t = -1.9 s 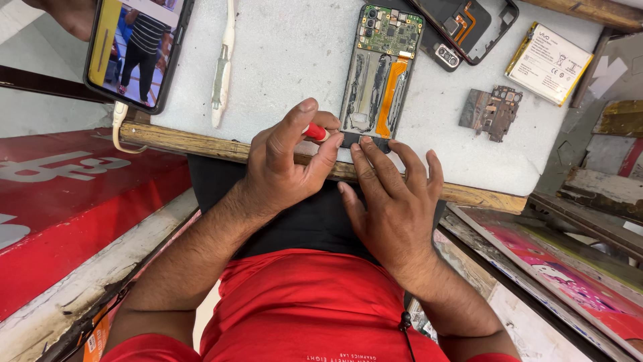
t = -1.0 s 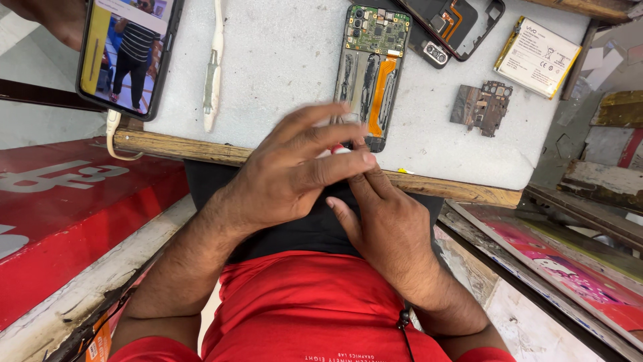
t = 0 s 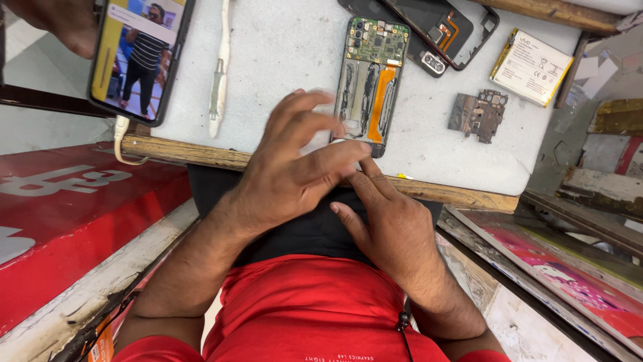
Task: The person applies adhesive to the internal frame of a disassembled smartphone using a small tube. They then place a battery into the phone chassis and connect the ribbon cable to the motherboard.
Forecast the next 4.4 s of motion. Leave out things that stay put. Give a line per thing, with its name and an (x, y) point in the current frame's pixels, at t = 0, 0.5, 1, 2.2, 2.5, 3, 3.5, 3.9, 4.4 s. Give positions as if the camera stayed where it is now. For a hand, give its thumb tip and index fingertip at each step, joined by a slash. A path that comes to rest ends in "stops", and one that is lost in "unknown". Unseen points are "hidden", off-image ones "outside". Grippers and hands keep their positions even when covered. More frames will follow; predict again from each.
red precision screwdriver with white cap: (339, 144) (332, 145) (335, 154) hidden hidden (352, 157) (288, 134) (284, 132) (308, 143)
left hand: (353, 168)/(363, 148) (340, 158)/(361, 151) (354, 174)/(372, 165) (340, 158)/(359, 149) (345, 171)/(366, 159) (335, 163)/(354, 153) (299, 142)/(267, 95) (297, 138)/(267, 90) (319, 151)/(287, 106)
right hand: (333, 211)/(348, 169) (336, 210)/(348, 169) (340, 208)/(350, 167) (343, 204)/(351, 169) (344, 202)/(351, 173) (344, 202)/(350, 171) (483, 130)/(495, 120) (490, 112)/(496, 118) (375, 155)/(382, 155)

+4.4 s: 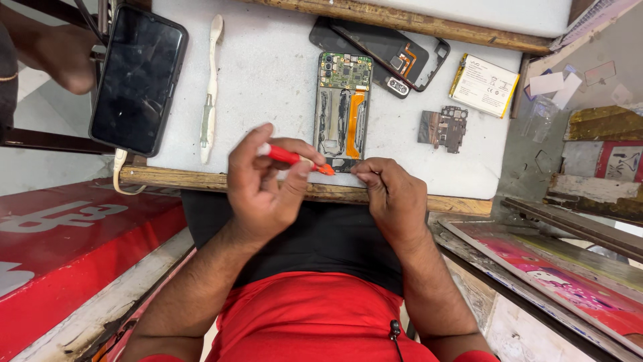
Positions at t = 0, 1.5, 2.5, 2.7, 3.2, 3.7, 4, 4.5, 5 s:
red precision screwdriver with white cap: (291, 158) (327, 165) (253, 148) (289, 166) (338, 186) (340, 177) (335, 165) (259, 131) (181, 48)
left hand: (303, 165)/(270, 126) (338, 167)/(323, 151) (268, 150)/(229, 114) (305, 171)/(268, 134) (352, 191)/(336, 177) (355, 179)/(335, 163) (351, 166)/(335, 146) (282, 133)/(246, 112) (199, 16)/(190, 18)
right hand: (357, 167)/(363, 167) (419, 162)/(410, 164) (344, 167)/(354, 164) (365, 166)/(367, 164) (350, 177)/(361, 174) (354, 184)/(371, 164) (447, 169)/(426, 164) (450, 172)/(432, 167) (435, 169)/(420, 166)

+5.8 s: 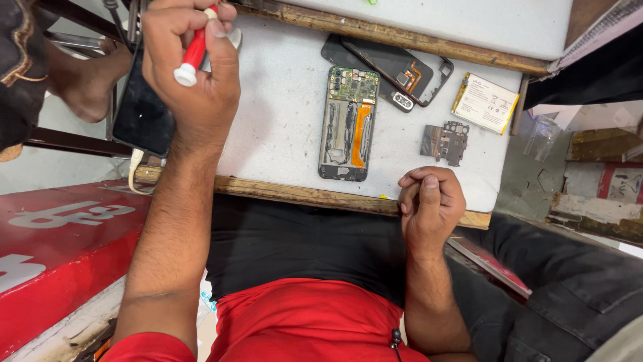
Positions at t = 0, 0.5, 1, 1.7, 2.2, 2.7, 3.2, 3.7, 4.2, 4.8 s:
red precision screwdriver with white cap: (197, 48) (198, 49) (199, 52) (199, 54) (267, 148) (314, 172) (341, 177) (315, 154) (328, 168) (354, 177)
left hand: (214, 16)/(209, 25) (213, 13)/(210, 22) (214, 19)/(209, 25) (224, 24)/(212, 28) (279, 151)/(247, 118) (329, 182)/(308, 146) (354, 184)/(343, 155) (331, 162)/(299, 124) (347, 174)/(319, 140) (367, 190)/(364, 176)
right hand: (433, 178)/(417, 177) (432, 178)/(416, 176) (431, 176)/(415, 176) (430, 176)/(415, 174) (423, 175)/(409, 174) (415, 172)/(412, 169) (416, 172)/(411, 168) (362, 184)/(367, 168) stops

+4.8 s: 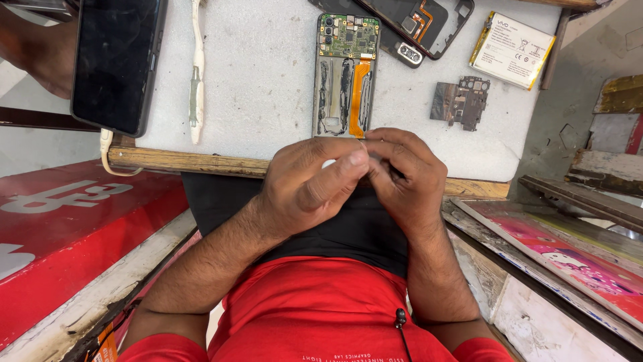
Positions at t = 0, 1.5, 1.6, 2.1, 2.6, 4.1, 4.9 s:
red precision screwdriver with white cap: (352, 156) (382, 145) (375, 141) (360, 149) (361, 146) (353, 142) (348, 147)
left hand: (367, 169)/(362, 158) (365, 158)/(397, 148) (367, 147)/(393, 143) (373, 158)/(406, 157) (364, 160)/(401, 152) (356, 154)/(393, 148) (358, 157)/(384, 151)
right hand: (363, 155)/(369, 143) (403, 144)/(393, 133) (402, 145)/(393, 133) (401, 151)/(390, 140) (505, 128)/(510, 116) (468, 123)/(477, 124) (461, 130)/(471, 120)

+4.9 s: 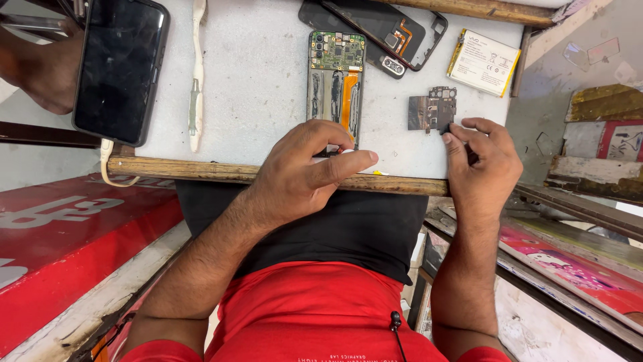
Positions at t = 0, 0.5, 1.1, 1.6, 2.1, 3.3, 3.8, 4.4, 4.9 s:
red precision screwdriver with white cap: (344, 152) (300, 149) (276, 150) (273, 146) (285, 153) (305, 162) (311, 157) (274, 160) (310, 175)
left hand: (352, 162)/(377, 154) (311, 157)/(295, 137) (291, 154)/(265, 130) (287, 149)/(258, 124) (299, 157)/(281, 136) (331, 173)/(337, 162) (324, 170)/(337, 165) (297, 161)/(260, 134) (332, 180)/(299, 158)
right hand: (447, 136)/(456, 127) (456, 135)/(462, 135) (461, 128)/(468, 125) (493, 128)/(481, 147) (357, 154)/(364, 153) (330, 183)/(327, 159) (334, 178)/(327, 157) (334, 175)/(352, 170) (336, 175)/(351, 171)

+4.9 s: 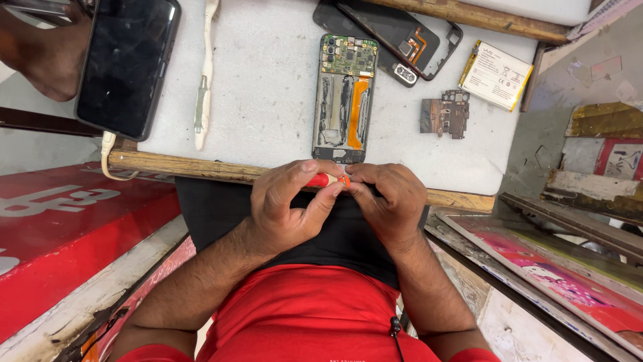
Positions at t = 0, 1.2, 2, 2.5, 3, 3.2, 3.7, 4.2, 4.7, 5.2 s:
red precision screwdriver with white cap: (321, 180) (321, 174) (275, 133) (306, 125) (309, 125) (311, 130) (369, 164) (363, 158) (357, 147) hidden
left hand: (341, 185)/(314, 162) (349, 176)/(312, 153) (297, 136)/(253, 102) (326, 130)/(290, 85) (326, 131)/(294, 89) (328, 135)/(298, 96) (362, 169)/(401, 177) (360, 170)/(389, 168) (355, 161)/(381, 147) (361, 166)/(378, 146)
right hand: (342, 180)/(358, 176) (344, 181)/(364, 171) (414, 168)/(408, 165) (415, 169)/(406, 166) (416, 169)/(408, 166) (415, 168)/(406, 165) (422, 163)/(416, 162) (451, 120)/(458, 111) (463, 114)/(465, 114) (419, 140)/(426, 154)

